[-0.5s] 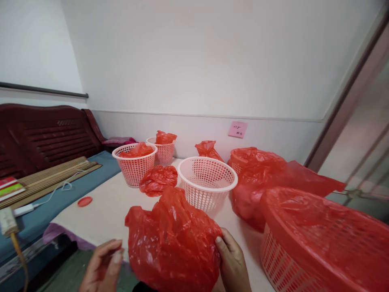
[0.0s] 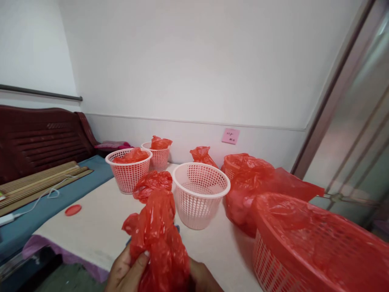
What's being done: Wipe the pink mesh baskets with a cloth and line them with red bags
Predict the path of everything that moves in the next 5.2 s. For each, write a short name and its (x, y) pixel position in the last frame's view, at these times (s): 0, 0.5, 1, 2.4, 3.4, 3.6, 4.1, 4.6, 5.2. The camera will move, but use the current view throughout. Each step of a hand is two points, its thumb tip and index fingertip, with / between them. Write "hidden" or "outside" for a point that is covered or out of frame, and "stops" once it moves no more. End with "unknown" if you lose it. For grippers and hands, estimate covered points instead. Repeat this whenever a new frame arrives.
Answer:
pink mesh basket: (200, 195) (200, 195) (201, 205) (203, 216) (196, 232) (197, 233) (198, 235) (203, 241) (204, 244)
red plastic bag: (158, 245) (180, 148) (204, 171) (208, 189) (199, 199) (202, 201) (200, 203) (203, 200) (202, 208)
left hand: (150, 246)/(145, 230) (181, 174)/(177, 162) (197, 194)/(194, 193) (158, 264)/(166, 244) (156, 226)/(159, 213) (168, 230)/(174, 217) (170, 229)/(175, 218) (181, 225)/(190, 219) (182, 246)/(192, 241)

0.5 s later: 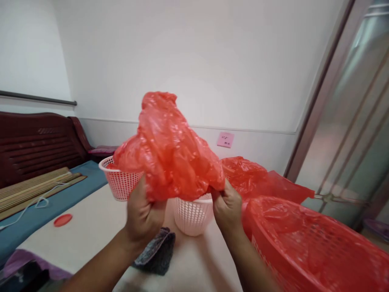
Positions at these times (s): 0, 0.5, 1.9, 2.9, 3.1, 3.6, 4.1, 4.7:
pink mesh basket: (193, 214) (196, 211) (199, 222) (190, 240) (192, 241) (192, 242) (196, 249) (197, 251)
red plastic bag: (174, 154) (200, 175) (203, 194) (194, 205) (196, 206) (195, 209) (197, 206) (196, 214)
left hand: (174, 181)/(170, 168) (193, 199)/(189, 198) (153, 275)/(161, 252) (150, 235)/(154, 221) (162, 239)/(168, 224) (164, 237)/(169, 225) (175, 232)/(184, 226) (176, 255)/(186, 249)
right hand: (212, 184)/(206, 177) (209, 208)/(207, 209) (207, 227)/(207, 231) (210, 233)/(210, 231) (215, 210)/(216, 196) (225, 210)/(219, 209) (225, 251)/(216, 257) (222, 247)/(214, 250)

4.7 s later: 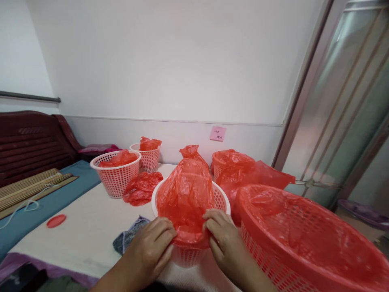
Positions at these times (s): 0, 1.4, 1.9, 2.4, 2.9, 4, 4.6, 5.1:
pink mesh basket: (190, 237) (189, 234) (191, 233) (191, 238) (189, 238) (190, 237) (185, 246) (186, 243)
red plastic bag: (188, 204) (189, 205) (186, 219) (185, 228) (182, 227) (182, 227) (182, 236) (188, 241)
left hand: (170, 242)/(179, 236) (151, 214)/(151, 214) (154, 199)/(155, 196) unknown
right hand: (212, 231)/(204, 235) (224, 226)/(221, 219) (224, 242)/(222, 247) (226, 250)/(221, 254) (227, 251)/(222, 257) (224, 250)/(220, 254) (217, 204)/(212, 197) (230, 200)/(232, 205)

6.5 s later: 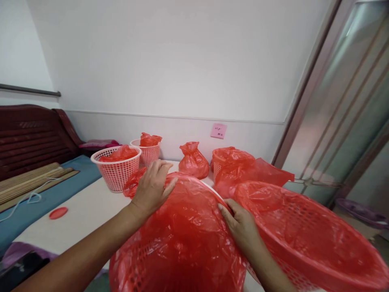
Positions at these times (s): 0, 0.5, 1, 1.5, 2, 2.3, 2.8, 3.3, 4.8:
pink mesh basket: (179, 238) (183, 238) (183, 236) (183, 236) (184, 236) (184, 235) (186, 234) (184, 229) (184, 229)
red plastic bag: (181, 235) (183, 235) (183, 233) (183, 233) (184, 232) (184, 232) (186, 232) (184, 227) (184, 226)
left hand: (177, 180)/(176, 172) (184, 173)/(180, 179) (186, 172)/(175, 178) (186, 170)/(175, 175) (188, 169)/(180, 177) (185, 170)/(175, 174) (178, 176)/(173, 181) (148, 178)/(149, 187) (141, 201)/(140, 205)
right hand: (219, 203)/(220, 212) (222, 202)/(222, 212) (225, 200)/(228, 214) (225, 196)/(229, 210) (227, 196)/(223, 196) (229, 201)/(220, 197) (219, 198)/(221, 206) (215, 196)/(221, 205) (215, 197)/(220, 206)

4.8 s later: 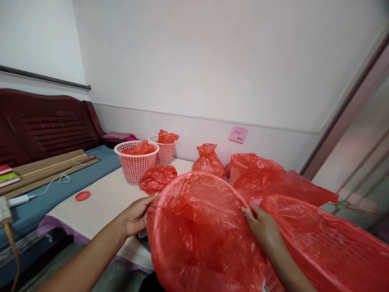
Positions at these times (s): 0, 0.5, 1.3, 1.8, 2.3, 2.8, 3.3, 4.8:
pink mesh basket: (208, 235) (208, 226) (203, 222) (204, 221) (205, 220) (203, 221) (204, 219) (208, 227)
red plastic bag: (208, 232) (209, 217) (206, 211) (209, 200) (210, 200) (206, 200) (206, 203) (208, 223)
left hand: (164, 198)/(164, 202) (164, 199)/(163, 202) (161, 210)/(163, 211) (171, 203)/(171, 205) (177, 213)/(175, 212) (179, 216)/(178, 217) (183, 221)/(179, 226) (163, 228)/(165, 223)
right hand: (242, 206)/(246, 217) (243, 205)/(250, 217) (248, 212)/(243, 217) (247, 220)/(244, 221) (249, 221)/(249, 229) (247, 221)/(246, 225) (247, 224)/(247, 224) (260, 257)/(255, 261)

